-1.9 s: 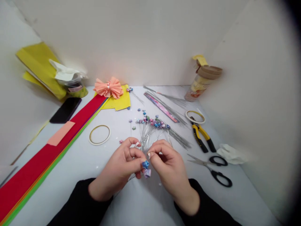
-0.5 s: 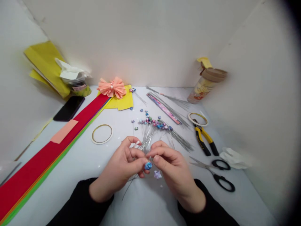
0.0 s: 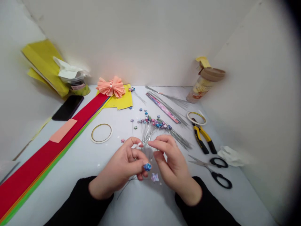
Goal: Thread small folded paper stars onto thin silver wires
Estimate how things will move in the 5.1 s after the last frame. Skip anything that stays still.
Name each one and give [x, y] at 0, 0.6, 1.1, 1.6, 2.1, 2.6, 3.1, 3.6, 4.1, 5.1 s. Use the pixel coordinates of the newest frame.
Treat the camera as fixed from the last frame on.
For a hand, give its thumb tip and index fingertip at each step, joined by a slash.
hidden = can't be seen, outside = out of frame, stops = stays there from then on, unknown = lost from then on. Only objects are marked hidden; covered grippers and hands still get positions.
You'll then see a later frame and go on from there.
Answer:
bunch of silver wires with blue and lilac paper stars: [149, 170] [151, 168] [151, 159] [155, 149] [184, 165] [195, 162] [151, 171] [149, 170] [151, 173] [151, 177]
pink folded paper star: [123, 141] hidden hidden hidden hidden hidden [145, 151] [143, 150] [142, 148] [145, 152]
small strip of white tape: [141, 146] [136, 143] [132, 138] [129, 125] [132, 125] [135, 125] [138, 125] [137, 127] stops
left hand: [148, 163]/[140, 146] [147, 159]/[137, 145] [146, 151]/[134, 140] [134, 139]/[128, 125] [127, 133]/[120, 115] [126, 139]/[124, 119] [147, 155]/[139, 126] [146, 153]/[138, 127] [146, 148]/[141, 128] [148, 154]/[139, 128]
right hand: [157, 153]/[148, 149] [149, 156]/[149, 158] [146, 156]/[149, 153] [153, 153]/[152, 149] [174, 158]/[175, 154] [179, 157]/[176, 152] [152, 158]/[153, 160] [153, 157]/[155, 164] stops

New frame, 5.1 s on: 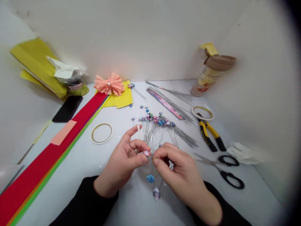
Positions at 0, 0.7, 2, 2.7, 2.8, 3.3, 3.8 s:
bunch of silver wires with blue and lilac paper stars: [154, 182] [152, 168] [152, 166] [152, 170] stops
pink folded paper star: [146, 153] [141, 148] [143, 152] [144, 149] stops
small strip of white tape: [138, 128] [134, 126] [133, 125] [127, 124] stops
left hand: [150, 156]/[140, 127] [147, 149]/[135, 125] [146, 154]/[134, 124] [147, 150]/[127, 124] stops
right hand: [156, 159]/[156, 168] [156, 157]/[155, 165] [157, 154]/[154, 159] [157, 157]/[153, 162] stops

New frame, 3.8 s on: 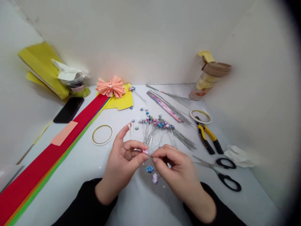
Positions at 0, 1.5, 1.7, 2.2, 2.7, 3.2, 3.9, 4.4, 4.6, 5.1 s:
bunch of silver wires with blue and lilac paper stars: [152, 172] [152, 180] [144, 166] [146, 164] [149, 178] [145, 167] [148, 181] [146, 173] [147, 176] [146, 179]
pink folded paper star: [145, 152] [147, 158] [144, 153] [146, 156] [147, 158] [145, 153] [147, 156] [146, 157] [146, 160] [145, 160]
small strip of white tape: [129, 126] [144, 138] [137, 134] [141, 139] [143, 142] [137, 138] [140, 142] [137, 135] [140, 138] [141, 144]
left hand: [148, 153]/[129, 125] [146, 159]/[144, 139] [145, 154]/[138, 136] [146, 156]/[140, 140] [148, 158]/[142, 144] [145, 153]/[136, 140] [148, 157]/[139, 143] [142, 152]/[136, 137] [142, 153]/[139, 139] [141, 153]/[143, 147]

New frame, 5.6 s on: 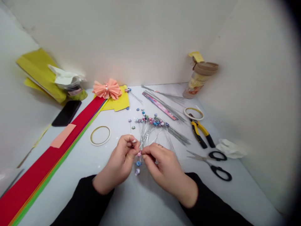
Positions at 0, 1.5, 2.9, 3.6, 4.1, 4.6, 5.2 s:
bunch of silver wires with blue and lilac paper stars: [139, 166] [141, 156] [142, 142] [144, 142] [142, 139] [144, 143] [146, 147]
pink folded paper star: [139, 154] [147, 140] [149, 138] [154, 140] [149, 134] [151, 141] [151, 139]
small strip of white tape: [135, 141] [126, 127] [131, 130] [133, 131] [134, 133] [133, 131] [125, 127]
left hand: [135, 147]/[137, 144] [132, 139]/[127, 128] [146, 147]/[133, 130] [147, 150]/[135, 132] [146, 148]/[136, 133] [147, 150]/[134, 132] [139, 145]/[127, 128]
right hand: [146, 156]/[142, 158] [151, 145]/[150, 148] [147, 146]/[148, 145] [158, 136]/[154, 138] [154, 139]/[155, 138] [149, 144]/[150, 141] [147, 151]/[150, 156]

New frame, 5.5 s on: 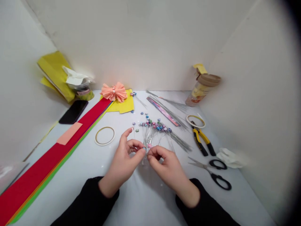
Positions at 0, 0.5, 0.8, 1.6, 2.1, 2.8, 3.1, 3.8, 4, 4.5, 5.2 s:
bunch of silver wires with blue and lilac paper stars: [146, 153] [143, 151] [143, 155] [147, 156] [148, 157] [148, 157] [149, 160] [148, 159] stops
small strip of white tape: [132, 129] [128, 129] [132, 133] [142, 145] [145, 145] [147, 155] [145, 149] [150, 153] [150, 153] [150, 154] hidden
left hand: [146, 148]/[132, 130] [141, 142]/[129, 128] [133, 148]/[128, 128] [144, 148]/[144, 143] [144, 152]/[146, 146] [146, 155]/[143, 139] [146, 151]/[146, 145] [149, 153]/[148, 156] stops

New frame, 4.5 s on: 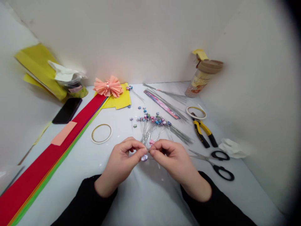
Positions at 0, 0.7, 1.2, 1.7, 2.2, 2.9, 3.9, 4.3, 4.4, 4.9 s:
bunch of silver wires with blue and lilac paper stars: [146, 155] [145, 154] [144, 155] [144, 159] [144, 161] [145, 158] [144, 155] [142, 161] [142, 162] [141, 165]
pink folded paper star: [152, 143] [151, 144] [149, 145] [150, 148] [149, 147] [150, 146] [150, 145] [148, 148] stops

